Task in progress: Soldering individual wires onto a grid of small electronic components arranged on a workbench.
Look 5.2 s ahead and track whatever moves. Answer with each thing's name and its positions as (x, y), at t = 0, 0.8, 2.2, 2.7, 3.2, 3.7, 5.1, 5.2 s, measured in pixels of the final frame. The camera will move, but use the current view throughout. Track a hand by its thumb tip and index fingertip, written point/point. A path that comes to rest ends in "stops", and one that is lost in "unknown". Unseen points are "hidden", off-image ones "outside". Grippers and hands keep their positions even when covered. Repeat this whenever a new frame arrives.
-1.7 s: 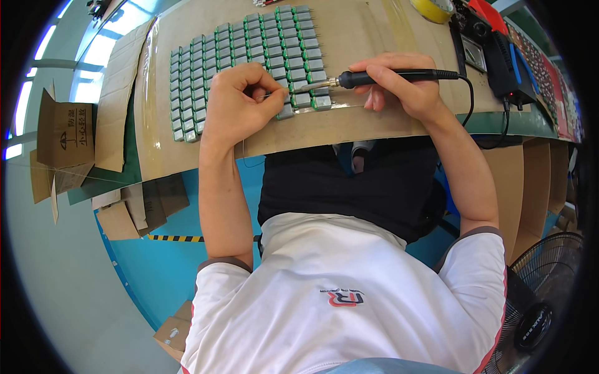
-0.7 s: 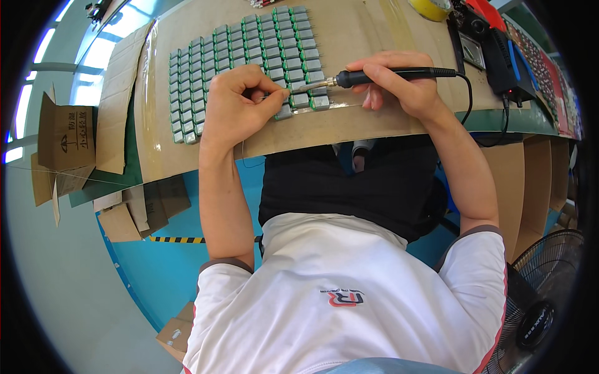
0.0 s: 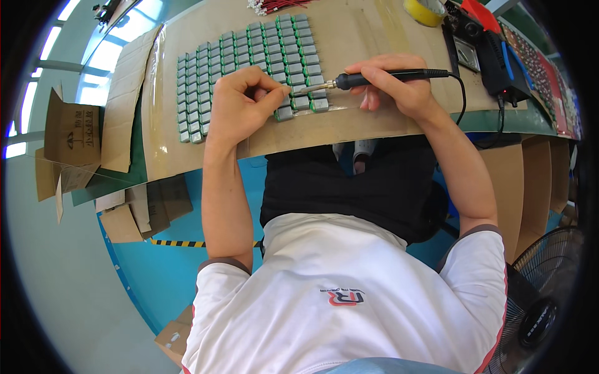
thin solder wire: (268, 94) (262, 106) (277, 109) (276, 109) (277, 109) (277, 109) (276, 119) (276, 119)
left hand: (282, 93)/(276, 94) (257, 108)/(254, 113) (284, 108)/(281, 107) (279, 108)/(277, 107) unknown
right hand: (370, 70)/(352, 71) (372, 73)/(354, 71) (367, 77)/(350, 74) (370, 76)/(352, 73) (367, 78)/(351, 79) stops

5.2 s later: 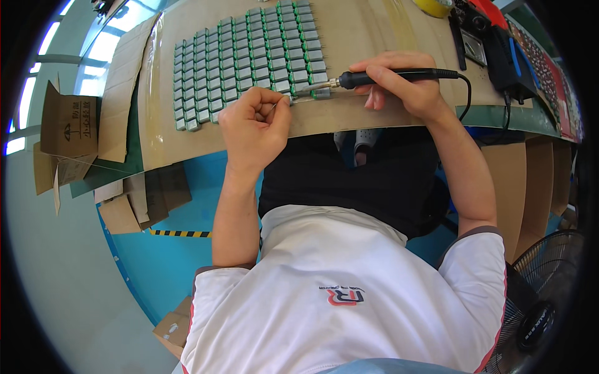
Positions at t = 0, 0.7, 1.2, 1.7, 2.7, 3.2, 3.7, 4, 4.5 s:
black soldering iron: (374, 77) (375, 77) (376, 72) (373, 72) (384, 63) (353, 49) (370, 32) outside outside
thin solder wire: (275, 106) (276, 106) (278, 98) (277, 96) hidden hidden hidden hidden (264, 2)
left hand: (283, 102)/(280, 105) (285, 101)/(282, 105) (283, 97)/(281, 99) (283, 95)/(282, 93) (274, 99)/(272, 100) (311, 72)/(314, 83) (305, 66)/(299, 71) outside (260, 3)/(257, 10)
right hand: (372, 70)/(356, 69) (372, 71)/(355, 70) (375, 65)/(357, 66) (371, 66)/(354, 64) (373, 62)/(352, 49) (347, 88)/(345, 73) (365, 61)/(362, 51) outside outside

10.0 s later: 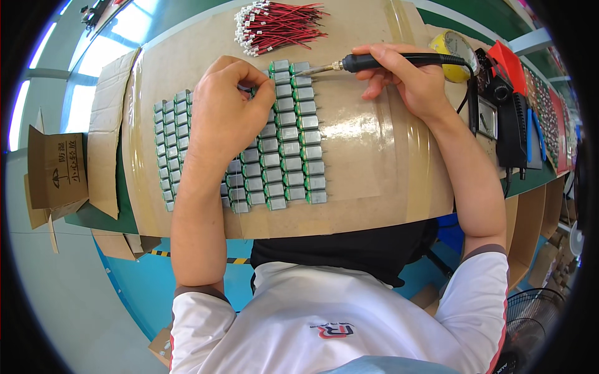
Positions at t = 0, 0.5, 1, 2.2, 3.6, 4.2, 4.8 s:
thin solder wire: (273, 80) (275, 80) (276, 81) (280, 86) (284, 86) (275, 67) (281, 89)
left hand: (265, 83)/(258, 84) (266, 83)/(260, 82) (267, 83)/(261, 81) (269, 90)/(263, 87) (274, 88)/(268, 86) (273, 76)/(266, 76) (273, 94)/(268, 94)

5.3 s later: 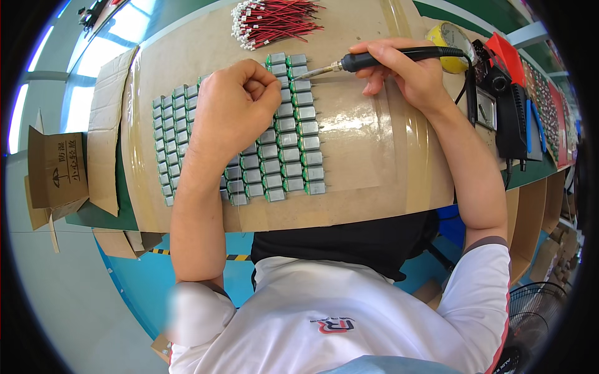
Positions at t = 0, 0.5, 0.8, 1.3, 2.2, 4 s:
left hand: (272, 86)/(267, 87) (274, 87)/(268, 87) (275, 87)/(270, 86) (273, 79)/(266, 81) (274, 88)/(266, 90) (282, 94)/(273, 95)

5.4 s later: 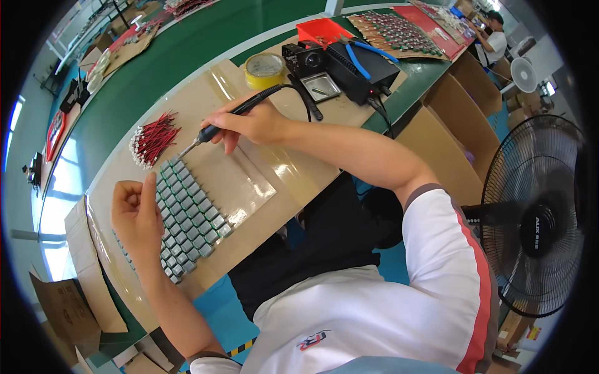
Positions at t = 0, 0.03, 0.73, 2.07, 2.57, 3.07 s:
black soldering iron: (225, 120) (219, 124) (232, 135) hidden (227, 140) (228, 140)
left hand: (149, 179)/(148, 191) (148, 181)/(147, 193) (175, 191)/(173, 193) (179, 189)/(176, 191) stops
right hand: (215, 122)/(208, 127) (214, 124)/(206, 130) (231, 127)/(219, 134) unknown

